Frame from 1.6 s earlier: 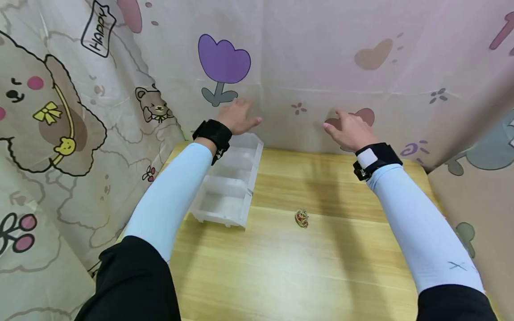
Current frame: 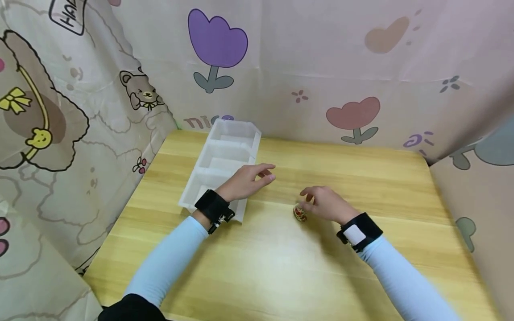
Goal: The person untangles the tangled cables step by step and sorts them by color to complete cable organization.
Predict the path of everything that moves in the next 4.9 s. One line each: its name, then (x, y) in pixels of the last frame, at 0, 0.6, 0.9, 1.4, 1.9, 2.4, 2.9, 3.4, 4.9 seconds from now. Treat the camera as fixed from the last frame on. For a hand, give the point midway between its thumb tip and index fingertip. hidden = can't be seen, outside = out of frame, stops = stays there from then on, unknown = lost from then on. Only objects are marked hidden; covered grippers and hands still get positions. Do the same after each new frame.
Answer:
tangled bundle of colored wires: (300, 213) (300, 207) (296, 194) (284, 186) (279, 184) (271, 177) (274, 175) (226, 164) (229, 182)
thin yellow wire: hidden hidden hidden hidden hidden (293, 183) (284, 181) hidden (242, 133)
left hand: (279, 172) (289, 192) (297, 199) (297, 186) (294, 182) (290, 178) (290, 175) (238, 164) (245, 182)
right hand: (304, 203) (302, 210) (303, 193) (297, 188) (291, 196) (305, 192) (289, 191) (330, 182) (253, 135)

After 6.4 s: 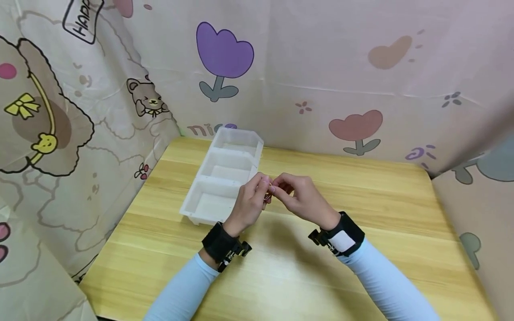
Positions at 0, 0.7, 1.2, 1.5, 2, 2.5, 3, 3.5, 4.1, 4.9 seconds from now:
tangled bundle of colored wires: (267, 194) (268, 197) (254, 188) (254, 186) (255, 186) (219, 181) (232, 188) (224, 195) (223, 196) (236, 196)
thin yellow wire: hidden (276, 190) (280, 194) (273, 196) (267, 196) (308, 169) (277, 146) (247, 136) (235, 137) hidden
left hand: (275, 185) (273, 187) (260, 182) (266, 182) (267, 182) (222, 173) (232, 182) (225, 190) (225, 190) (237, 189)
right hand: (274, 193) (287, 192) (304, 180) (282, 189) (279, 204) (327, 188) (297, 163) (262, 145) (248, 142) (250, 156)

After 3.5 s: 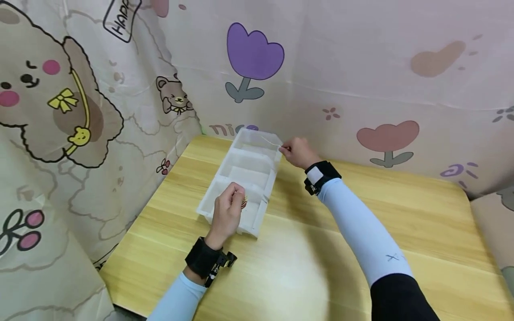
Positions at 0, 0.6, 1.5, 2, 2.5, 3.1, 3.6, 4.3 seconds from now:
tangled bundle of colored wires: (243, 202) (242, 202) (255, 204) (272, 203) (285, 207) (279, 205) (286, 211) hidden
thin yellow wire: (269, 141) (257, 141) hidden hidden hidden hidden hidden hidden
left hand: (245, 196) (245, 196) (258, 196) (276, 195) (291, 200) (284, 198) (289, 202) unknown
right hand: (284, 151) (270, 146) (272, 163) (282, 207) unknown

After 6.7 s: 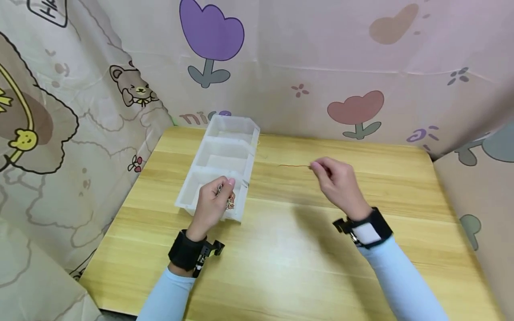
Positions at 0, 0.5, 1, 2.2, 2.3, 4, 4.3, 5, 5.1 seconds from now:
tangled bundle of colored wires: (227, 198) (221, 206) (215, 212) (235, 200) (237, 196) (248, 192) (254, 194) (199, 182) (210, 191)
thin red wire: (296, 166) (238, 141) (221, 150) (231, 158) stops
thin white wire: hidden hidden hidden hidden hidden (270, 196) (268, 196) (316, 187) (304, 187)
left hand: (234, 191) (227, 199) (224, 206) (238, 187) (240, 183) (247, 183) (255, 184) (201, 176) (205, 179)
right hand: (316, 167) (255, 140) (234, 148) (244, 175) (251, 183) (295, 195) (280, 192) (334, 189) (328, 188)

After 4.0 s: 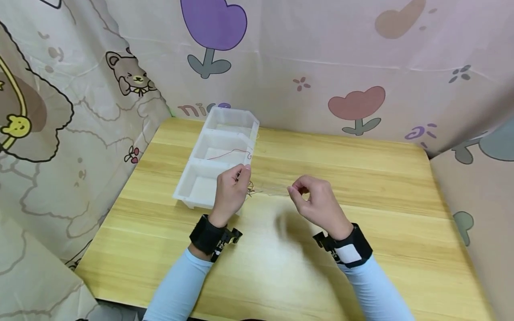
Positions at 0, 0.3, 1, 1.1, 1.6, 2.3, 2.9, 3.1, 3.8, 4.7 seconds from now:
tangled bundle of colored wires: (248, 186) (255, 188) (199, 175) (210, 184) (196, 190) (195, 193) (208, 191) (212, 191) (232, 186) (243, 188)
thin white wire: (271, 190) (269, 190) (318, 182) (306, 182) (244, 177) (211, 186) (223, 195) stops
left hand: (247, 177) (255, 178) (201, 169) (205, 172) (194, 182) (194, 183) (207, 181) (213, 182) (241, 180) (244, 182)
right hand: (296, 189) (281, 187) (336, 184) (330, 184) (263, 181) (222, 188) (227, 184) (230, 187) (246, 203) (276, 194)

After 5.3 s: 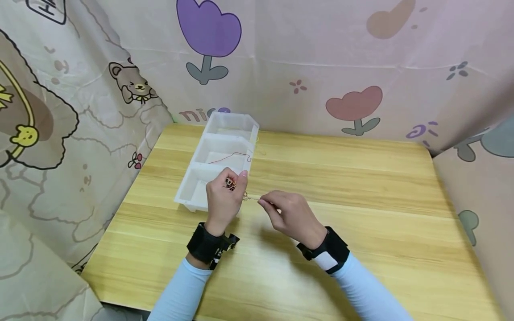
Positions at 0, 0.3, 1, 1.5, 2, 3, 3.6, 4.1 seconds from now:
tangled bundle of colored wires: (232, 185) (201, 179) (194, 187) (183, 194) (190, 195) (215, 189) (225, 189) (237, 187)
thin white wire: (252, 199) (279, 187) (257, 182) (220, 188) (216, 193) hidden hidden hidden
left hand: (241, 180) (216, 176) (206, 183) (194, 189) (201, 190) (228, 182) (241, 186) (250, 185)
right hand: (265, 206) (295, 193) (274, 187) (236, 196) (227, 196) (242, 206) (268, 204) (266, 197)

